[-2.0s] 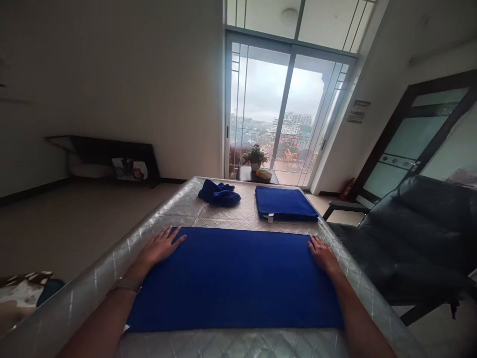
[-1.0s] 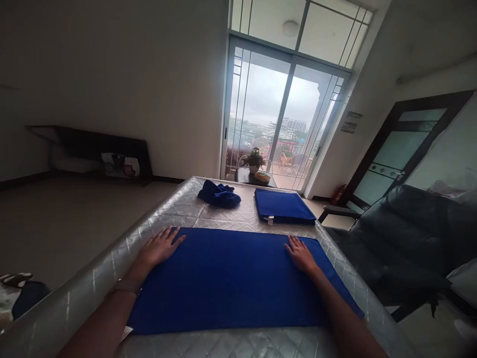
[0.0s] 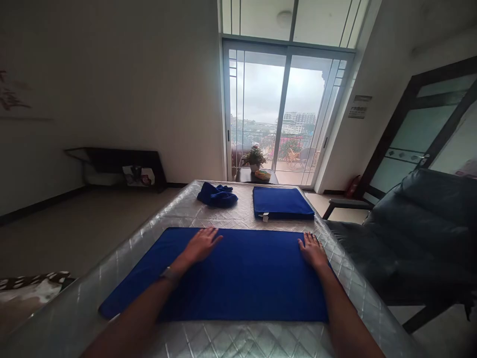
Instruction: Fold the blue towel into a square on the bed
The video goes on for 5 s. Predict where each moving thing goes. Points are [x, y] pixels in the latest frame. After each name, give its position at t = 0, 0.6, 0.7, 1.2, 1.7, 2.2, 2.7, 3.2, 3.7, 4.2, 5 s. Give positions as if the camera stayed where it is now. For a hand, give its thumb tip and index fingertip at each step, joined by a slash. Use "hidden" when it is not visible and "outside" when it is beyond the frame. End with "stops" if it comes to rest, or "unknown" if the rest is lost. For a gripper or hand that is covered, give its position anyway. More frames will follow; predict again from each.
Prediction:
right hand: [300, 240]/[305, 233] [300, 241]/[305, 233] [300, 241]/[305, 233] [300, 241]/[306, 233] [250, 245]/[255, 234] [271, 243]/[275, 233] [303, 240]/[309, 234] [234, 266]/[242, 250] [300, 272]/[307, 258] [309, 273]/[314, 259] [309, 274]/[314, 259]

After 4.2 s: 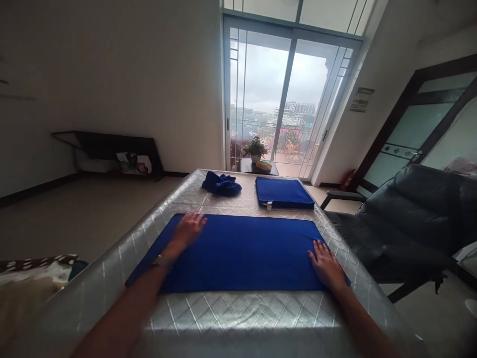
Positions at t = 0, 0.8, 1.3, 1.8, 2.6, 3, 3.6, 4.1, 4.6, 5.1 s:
left hand: [208, 221]/[205, 215] [167, 266]/[171, 250] unknown
right hand: [310, 254]/[314, 242] [310, 255]/[314, 243] [264, 259]/[269, 245] [279, 268]/[285, 251] [316, 270]/[319, 257] [316, 270]/[321, 256] [317, 271]/[322, 257] [273, 242]/[274, 231] [267, 227]/[271, 219] [305, 228]/[310, 222]

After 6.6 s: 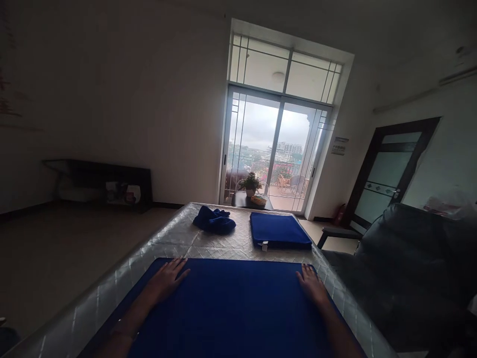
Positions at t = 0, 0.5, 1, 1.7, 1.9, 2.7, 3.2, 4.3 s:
left hand: [186, 270]/[189, 260] [232, 286]/[229, 291] [229, 284]/[232, 291] [232, 287]/[229, 288] [228, 279]/[229, 273] [202, 268]/[199, 256] [176, 264]/[171, 254] [179, 267]/[176, 256]
right hand: [297, 273]/[302, 264] [219, 307]/[219, 309] outside/[158, 350] [181, 341]/[182, 326] [230, 288]/[225, 281] [291, 273]/[295, 262] [298, 271]/[305, 262] [299, 271]/[305, 263]

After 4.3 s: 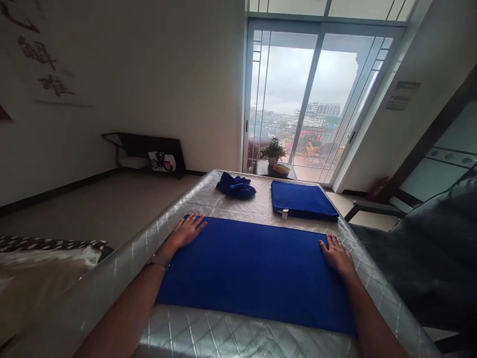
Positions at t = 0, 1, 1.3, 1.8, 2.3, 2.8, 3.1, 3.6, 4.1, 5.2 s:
left hand: [206, 224]/[203, 215] [205, 225]/[204, 215] [204, 225]/[203, 215] [204, 222]/[200, 214] [269, 239]/[266, 228] [208, 223]/[204, 215] [203, 223]/[198, 214] unknown
right hand: [321, 242]/[329, 235] [282, 239]/[288, 229] [321, 242]/[329, 235] [319, 240]/[327, 233] [320, 241]/[327, 234] [320, 241]/[327, 234] [321, 241]/[328, 234] [300, 241]/[301, 231] [275, 243]/[280, 232] [291, 247]/[293, 235]

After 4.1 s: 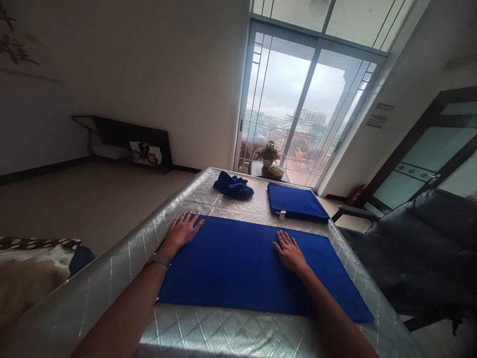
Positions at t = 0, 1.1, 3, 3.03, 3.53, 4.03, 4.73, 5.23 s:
right hand: [274, 243]/[278, 233] [291, 247]/[292, 236] [327, 289]/[330, 272] [328, 289]/[331, 273] [332, 289]/[334, 274] [334, 291]/[334, 275] [332, 290]/[333, 275] [335, 296]/[332, 282]

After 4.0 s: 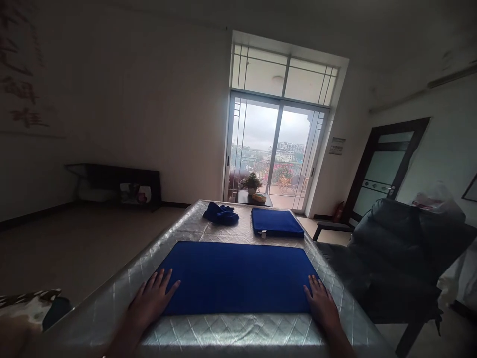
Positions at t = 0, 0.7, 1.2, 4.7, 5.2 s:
right hand: [307, 291]/[308, 279] [306, 291]/[308, 279] [309, 296]/[308, 287] [313, 295]/[319, 284] [314, 298]/[320, 286]

